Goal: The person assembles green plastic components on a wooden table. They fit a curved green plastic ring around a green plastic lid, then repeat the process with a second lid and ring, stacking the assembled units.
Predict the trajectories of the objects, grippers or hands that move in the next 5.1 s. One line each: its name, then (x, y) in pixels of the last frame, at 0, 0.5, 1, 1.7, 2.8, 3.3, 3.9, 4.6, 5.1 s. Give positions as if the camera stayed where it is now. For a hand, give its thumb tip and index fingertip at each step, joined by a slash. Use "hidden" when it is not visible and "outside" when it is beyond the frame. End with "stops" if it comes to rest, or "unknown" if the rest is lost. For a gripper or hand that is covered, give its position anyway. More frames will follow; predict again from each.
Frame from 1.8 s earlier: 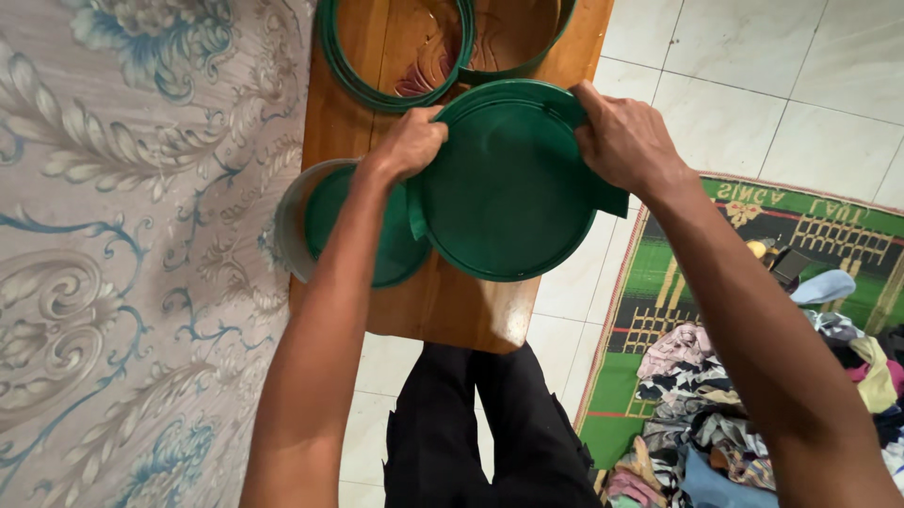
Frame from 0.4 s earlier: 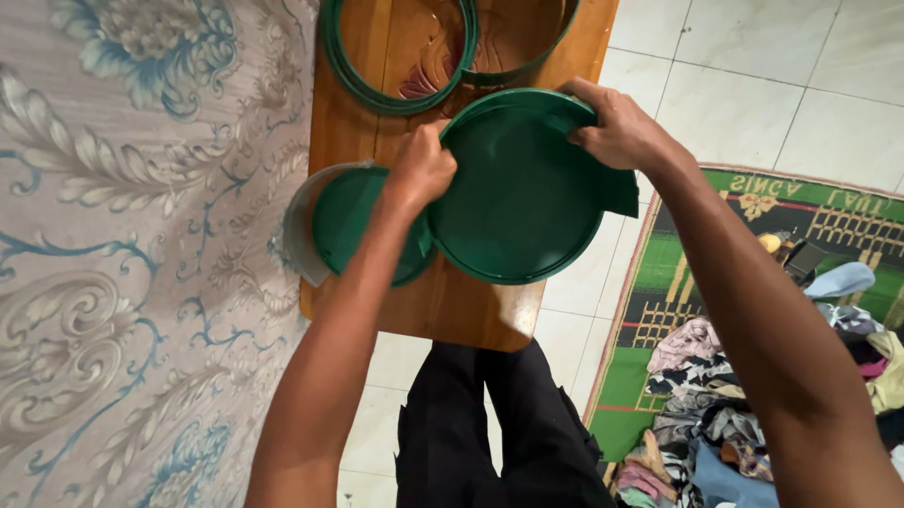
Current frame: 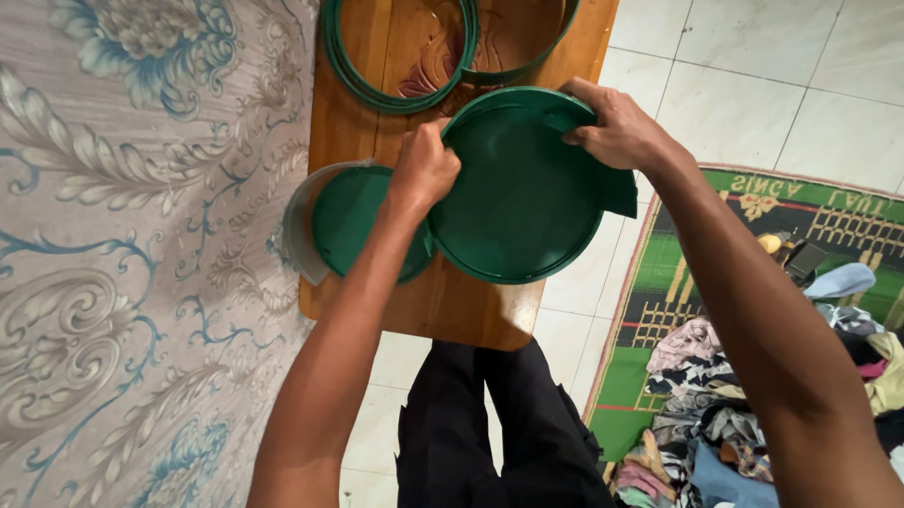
curved green plastic strip: (528, 100) (524, 92) (539, 62) (518, 73) (537, 129) (558, 213) stops
left hand: (442, 146)/(456, 123) (434, 146)/(452, 121) (419, 129)/(444, 95) (419, 128)/(437, 100) (460, 154)/(457, 132) (479, 145)/(476, 128) (502, 126)/(504, 105) stops
right hand: (566, 133)/(557, 106) (581, 114)/(566, 99) (623, 96)/(597, 67) (599, 115)/(569, 84) (628, 166)/(592, 123) (643, 240)/(608, 208) (640, 250)/(607, 215) stops

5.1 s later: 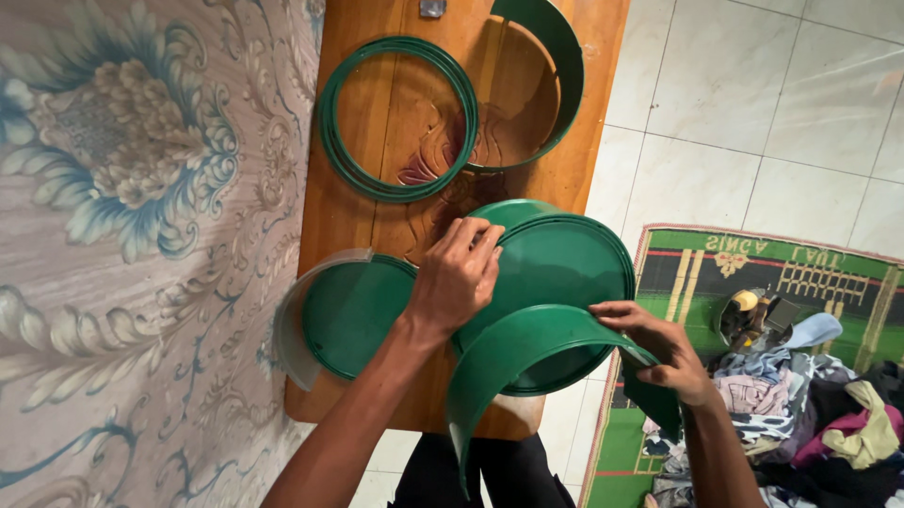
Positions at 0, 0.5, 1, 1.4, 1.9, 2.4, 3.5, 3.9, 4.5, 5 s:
curved green plastic strip: (554, 327) (552, 325) (549, 324) (550, 324) (547, 323) (588, 276) (643, 222) (649, 219) (647, 210) (585, 235)
left hand: (496, 253)/(499, 227) (491, 250)/(493, 226) (490, 251)/(492, 226) (490, 252)/(493, 228) (487, 249)/(489, 227) (469, 239)/(474, 215) (474, 228)/(467, 225) (471, 240)/(454, 215) (448, 224)/(440, 206) (471, 285)/(470, 239)
right hand: (643, 376)/(602, 323) (638, 375)/(600, 321) (639, 375)/(600, 322) (638, 374)/(600, 323) (636, 377)/(597, 322) (678, 356)/(640, 296) (680, 335)/(641, 281) (680, 341)/(644, 279) (685, 348)/(639, 292) (634, 297)/(615, 261)

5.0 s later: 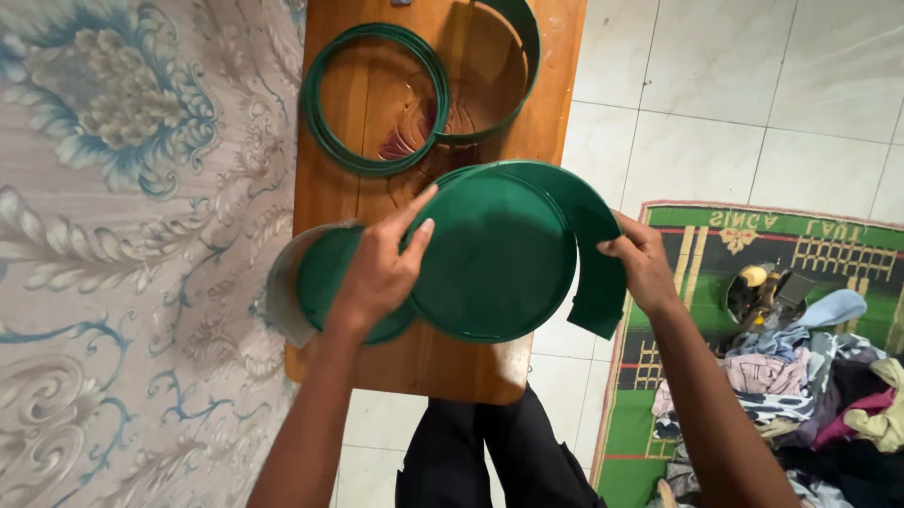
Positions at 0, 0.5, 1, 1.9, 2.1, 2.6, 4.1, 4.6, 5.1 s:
curved green plastic strip: (548, 181) (518, 165) (501, 158) (490, 164) (488, 161) (489, 147) (573, 129) (573, 129) (556, 134)
left hand: (434, 222)/(435, 183) (418, 239)/(412, 197) (401, 228)/(403, 199) (393, 225)/(393, 211) (394, 227)/(396, 219) (402, 224)/(393, 210) unknown
right hand: (606, 244)/(589, 214) (582, 204)/(575, 183) (574, 199)/(574, 191) (571, 211)/(561, 193) (568, 205)/(556, 189) (561, 191)/(566, 179) (597, 240)/(633, 229) (597, 223)/(651, 207) (577, 202)/(630, 172)

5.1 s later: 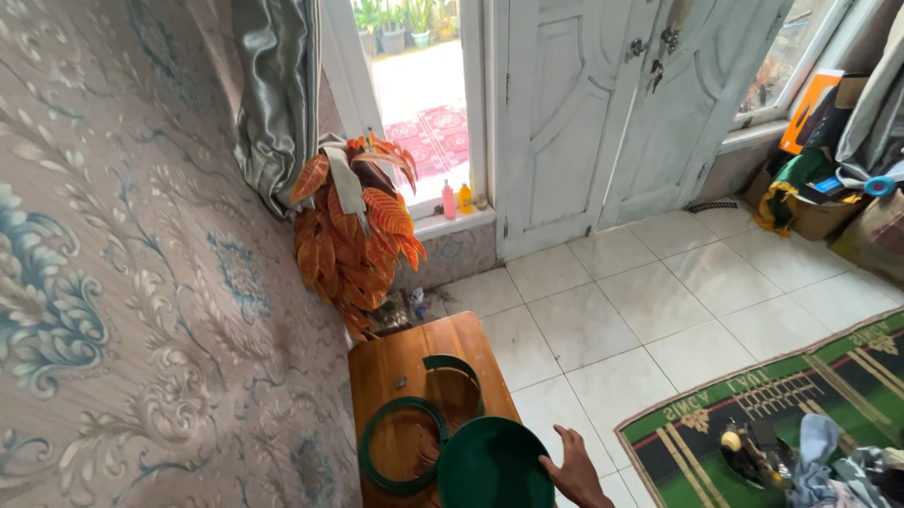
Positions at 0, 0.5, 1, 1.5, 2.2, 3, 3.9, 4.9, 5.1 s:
curved green plastic strip: (497, 425) (490, 430) (484, 434) (473, 422) (501, 417) (521, 409) (503, 405) (509, 407) (513, 413)
right hand: (538, 456)/(556, 421) (541, 471)/(552, 446) (535, 481)/(540, 470) (545, 479)/(554, 448) (558, 501)/(555, 502) (575, 480)/(580, 503) (560, 478)/(566, 491) (564, 480)/(566, 491) (569, 486)/(570, 498)

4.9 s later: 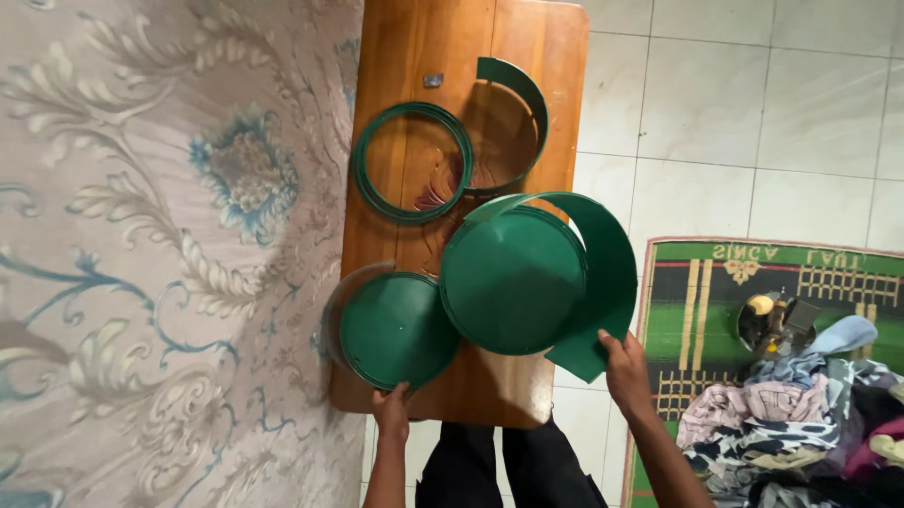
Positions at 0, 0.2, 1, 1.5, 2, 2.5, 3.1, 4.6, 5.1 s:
curved green plastic strip: (596, 226) (596, 234) (678, 257) (714, 325) (696, 353) (706, 332) (716, 379) outside outside
round green plastic lid: (398, 332) (406, 346) (465, 375) (524, 409) (534, 435) (532, 401) (545, 443) outside outside
left hand: (404, 377)/(393, 370) (404, 387)/(395, 376) (364, 381)/(375, 351) (395, 387)/(391, 333) (396, 387)/(397, 330) (382, 361)/(389, 306) (405, 377)/(407, 321) (520, 485)/(517, 431) outside/(521, 454)
right hand: (605, 332)/(597, 339) (606, 341)/(597, 346) (689, 409)/(668, 401) outside/(737, 457) outside/(751, 475) outside/(756, 476) outside/(797, 468) outside outside/(565, 483)

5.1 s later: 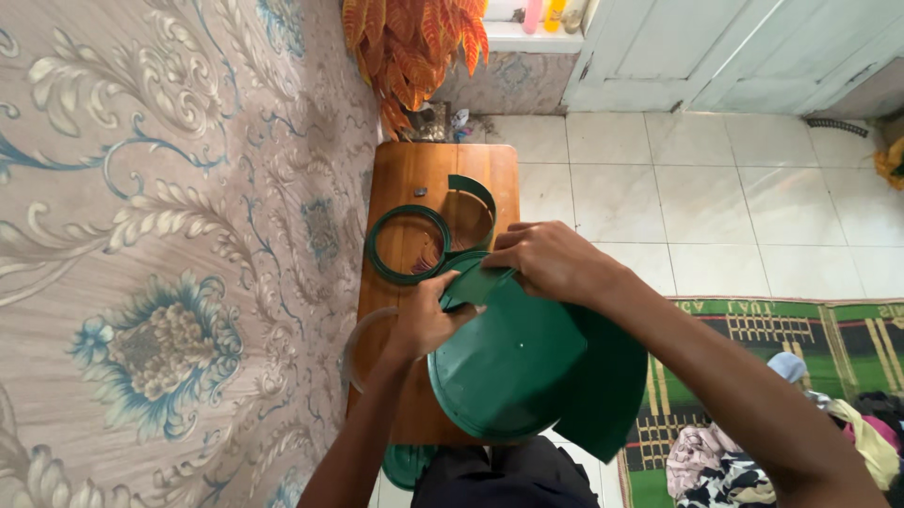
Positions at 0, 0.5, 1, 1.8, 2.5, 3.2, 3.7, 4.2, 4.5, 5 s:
curved green plastic strip: (593, 317) (604, 308) (607, 271) (603, 267) (590, 272) (610, 273) (613, 269) (596, 269) (549, 323) (540, 332)
round green plastic lid: (517, 346) (534, 353) (518, 341) (508, 332) (502, 336) (510, 323) (517, 320) (524, 313) (499, 318) (466, 316)
left hand: (484, 308)/(476, 286) (495, 309)/(490, 286) (470, 301)/(469, 284) (461, 299)/(460, 285) (458, 296)/(457, 272) (436, 258)/(451, 244) (453, 283)/(458, 250) (483, 323)/(467, 246) (519, 370)/(475, 263) (488, 361)/(478, 268)
right hand: (523, 280)/(488, 263) (522, 273)/(490, 250) (565, 265)/(526, 224) (561, 243)/(519, 222) (566, 254)/(515, 230) (558, 238)/(516, 215) (560, 233)/(518, 211) (561, 262)/(517, 215) (550, 365)/(502, 251) (565, 372)/(510, 296)

